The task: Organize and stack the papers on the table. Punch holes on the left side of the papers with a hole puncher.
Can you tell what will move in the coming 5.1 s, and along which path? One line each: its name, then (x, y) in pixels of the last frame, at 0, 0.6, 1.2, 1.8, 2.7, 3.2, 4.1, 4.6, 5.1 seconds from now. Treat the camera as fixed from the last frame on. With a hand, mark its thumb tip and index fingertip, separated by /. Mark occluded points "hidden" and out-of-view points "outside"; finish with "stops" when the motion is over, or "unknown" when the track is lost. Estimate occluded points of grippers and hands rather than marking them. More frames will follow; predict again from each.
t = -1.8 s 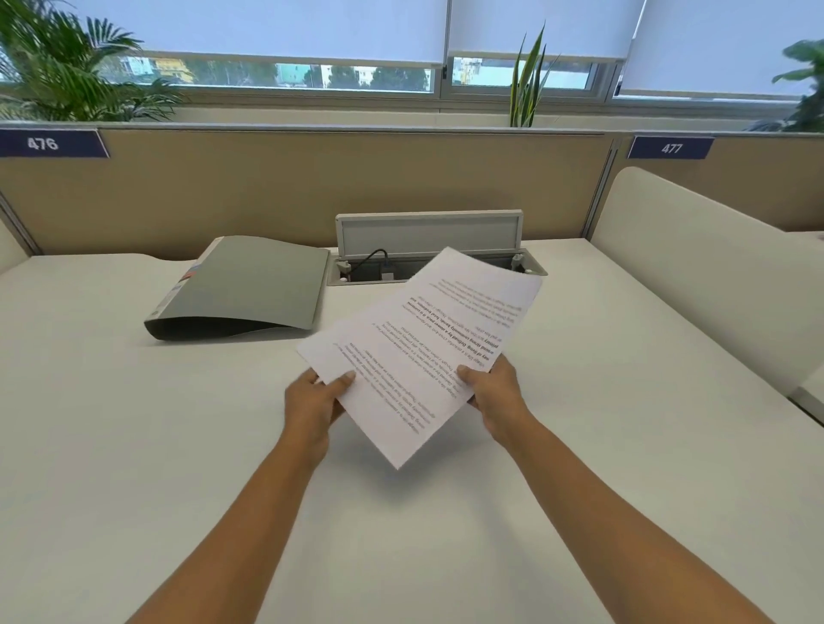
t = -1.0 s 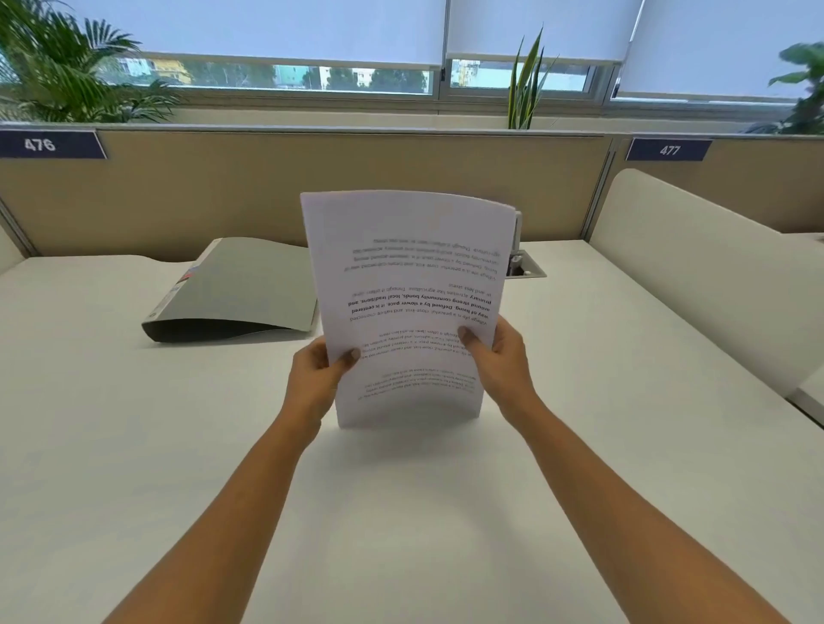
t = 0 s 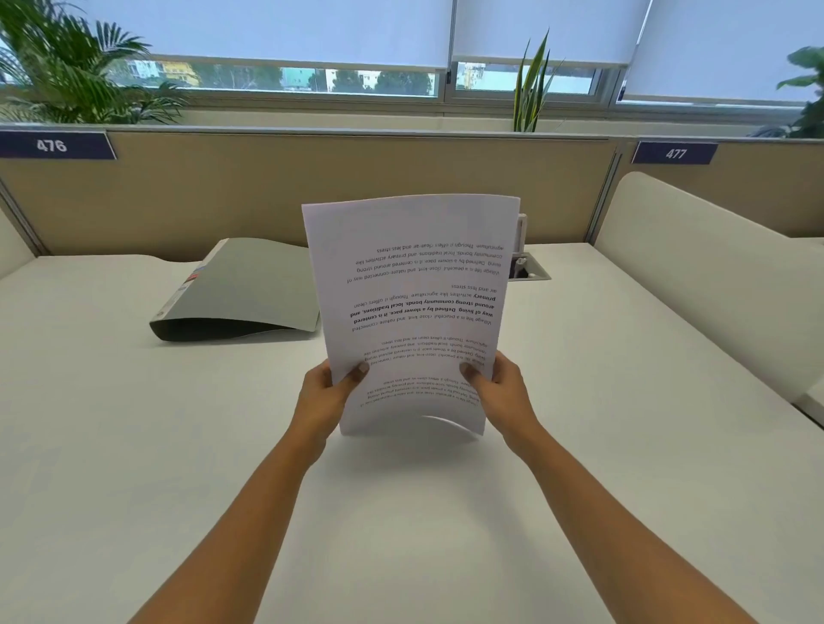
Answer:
stack of white printed papers: (412, 322) (364, 303) (393, 326) (406, 361) (381, 354) (390, 391) (222, 369) (129, 379) (119, 383)
left hand: (365, 357)/(366, 350) (335, 335)/(334, 322) (316, 341)/(302, 324) (308, 364)/(306, 347) (317, 389)/(317, 375) (331, 432)/(325, 414) (14, 432)/(20, 421) outside outside
right hand: (461, 360)/(456, 347) (482, 346)/(479, 343) (476, 350)/(477, 329) (494, 350)/(494, 332) (488, 371)/(489, 394) (434, 403)/(430, 388) (285, 379)/(280, 361) (187, 384)/(184, 368) (175, 385)/(173, 370)

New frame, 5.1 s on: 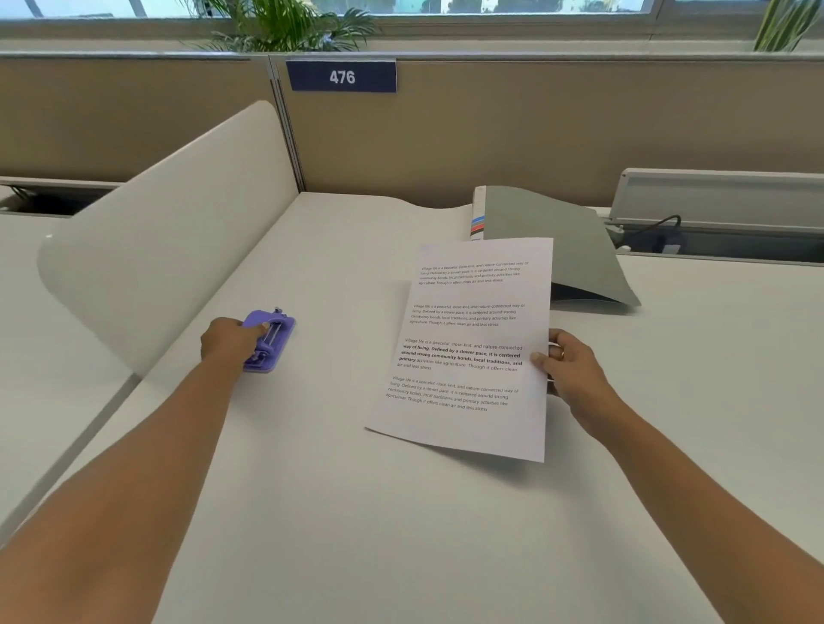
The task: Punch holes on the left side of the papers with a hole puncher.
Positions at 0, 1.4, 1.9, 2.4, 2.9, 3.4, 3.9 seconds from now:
stack of white printed papers: (469, 340) (800, 400) outside outside outside outside outside
purple hole puncher: (264, 340) (632, 400) (700, 410) (686, 392) (702, 394) (748, 392) (751, 390)
left hand: (265, 327)/(250, 342) (636, 378)/(632, 390) (701, 388)/(701, 389) (694, 377)/(676, 374) (717, 380)/(692, 368) (758, 378)/(755, 358) (757, 372)/(762, 359)
right hand: (533, 353)/(527, 335) outside outside outside outside outside outside

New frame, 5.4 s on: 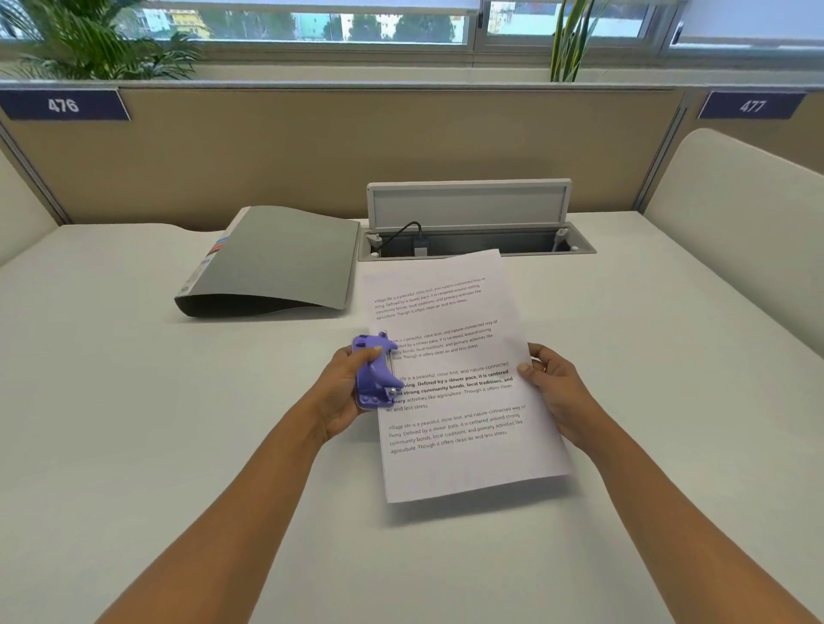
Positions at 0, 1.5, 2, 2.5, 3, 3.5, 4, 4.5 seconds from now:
stack of white printed papers: (453, 373) (455, 390) stops
purple hole puncher: (375, 371) (382, 383) (387, 381) stops
left hand: (381, 350)/(386, 351) (366, 365)/(366, 378) (373, 361)/(372, 373) (373, 361)/(372, 372) (373, 356)/(373, 368) (378, 334)/(362, 342) (389, 317)/(362, 314) (386, 325)/(368, 321)
right hand: (514, 365)/(506, 349) (429, 396)/(445, 363) (439, 381)/(443, 358) (434, 385)/(434, 359) (435, 387)/(434, 361) (439, 365)/(439, 348) (433, 370)/(441, 343) (434, 370)/(441, 343)

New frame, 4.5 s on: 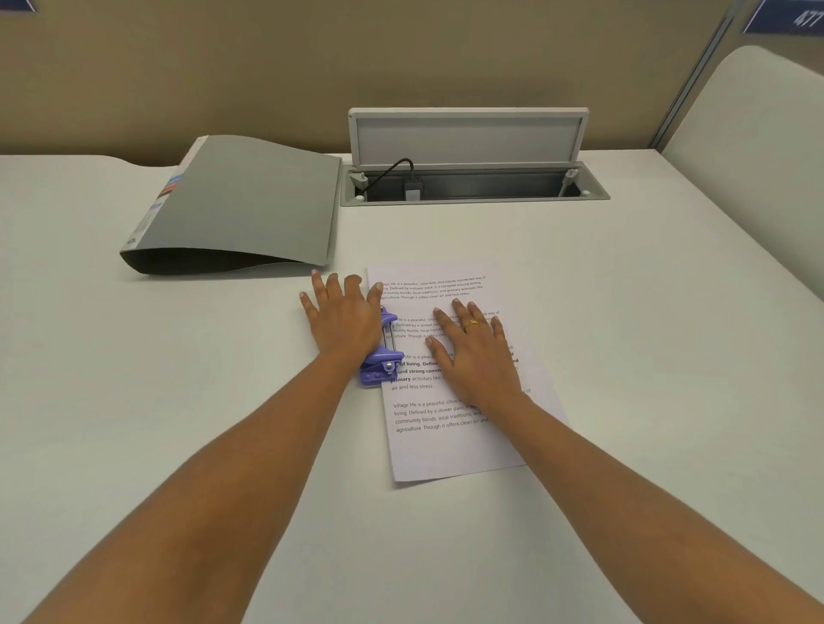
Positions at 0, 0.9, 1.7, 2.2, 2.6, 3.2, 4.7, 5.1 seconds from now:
purple hole puncher: (380, 347) (378, 349) (379, 349) (381, 351) (380, 348) (365, 344) (300, 347) (300, 347)
left hand: (375, 285)/(354, 279) (363, 293)/(351, 279) (362, 290)/(353, 295) (377, 291)/(361, 302) (384, 309)/(373, 313) (367, 308)/(356, 310) (398, 330)/(375, 319) (396, 338)/(405, 324)

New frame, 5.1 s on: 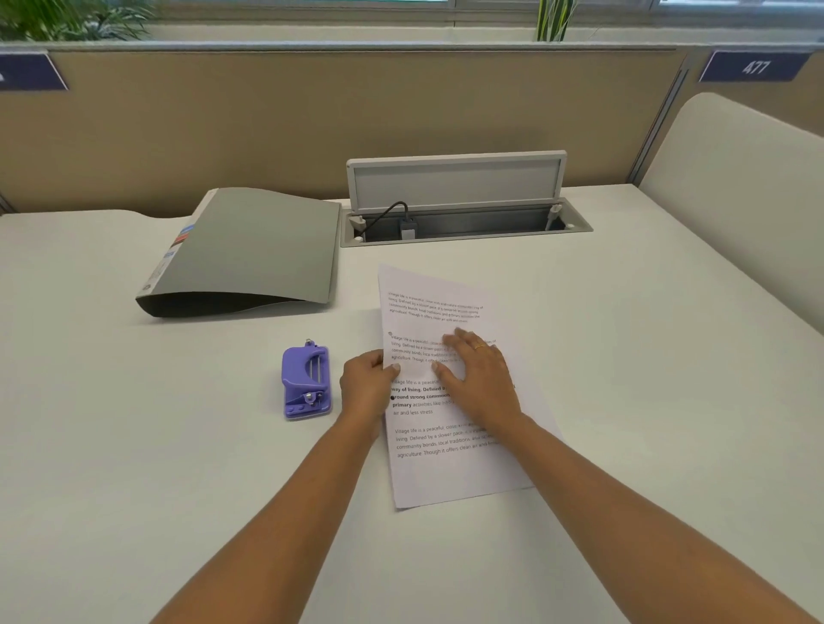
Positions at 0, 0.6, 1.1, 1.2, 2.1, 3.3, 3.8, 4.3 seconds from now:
stack of white printed papers: (457, 381) (458, 314) (466, 287) (465, 282) (466, 284) (448, 293) (517, 267) (655, 291)
left hand: (395, 370)/(404, 356) (388, 321)/(397, 309) (395, 321)/(403, 313) (394, 322)/(400, 311) (393, 345)/(400, 339) (404, 343)/(398, 317) (491, 314)/(488, 293) (641, 300)/(637, 289)
right hand: (435, 361)/(444, 333) (523, 313)/(526, 310) (536, 329)/(538, 318) (541, 330)/(541, 314) (530, 374)/(526, 358) (521, 379)/(527, 355) (653, 343)/(660, 323) (789, 342)/(800, 334)

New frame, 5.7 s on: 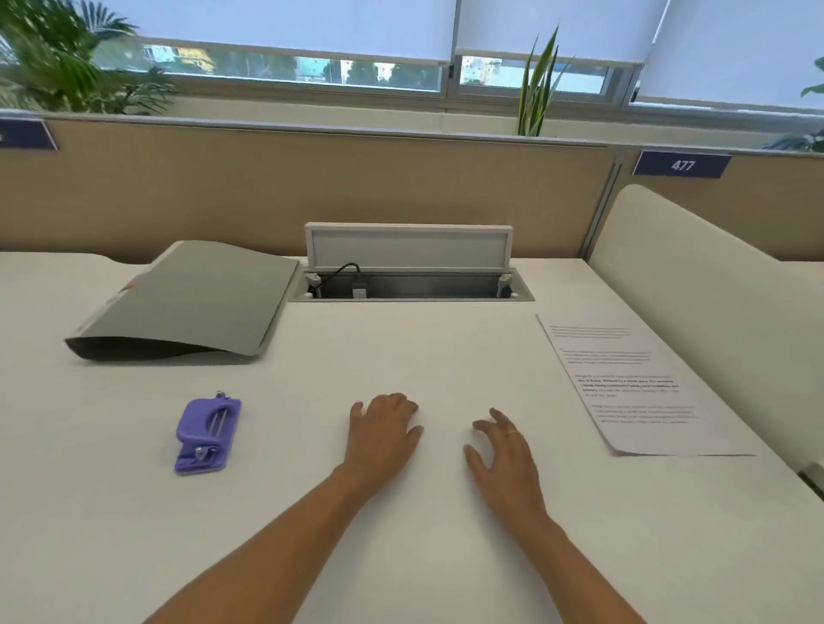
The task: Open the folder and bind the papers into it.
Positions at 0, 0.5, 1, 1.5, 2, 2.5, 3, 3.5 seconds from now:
purple hole puncher: (207, 434) (127, 443) outside outside stops
gray ring binder folder: (193, 300) (193, 300) (193, 300) (193, 300) (196, 300) (185, 312) (189, 399) (281, 422)
left hand: (418, 419)/(414, 398) (184, 431)/(201, 394) outside outside (128, 342)/(136, 300) (67, 349)/(90, 307) (14, 409)/(47, 379) (135, 493)/(164, 483)
right hand: (468, 442)/(471, 420) (308, 450)/(328, 417) (169, 444)/(197, 413) (160, 427)/(189, 404) (184, 401)/(203, 391) (208, 389)/(215, 383) (256, 407)/(263, 399) (369, 460)/(386, 431)

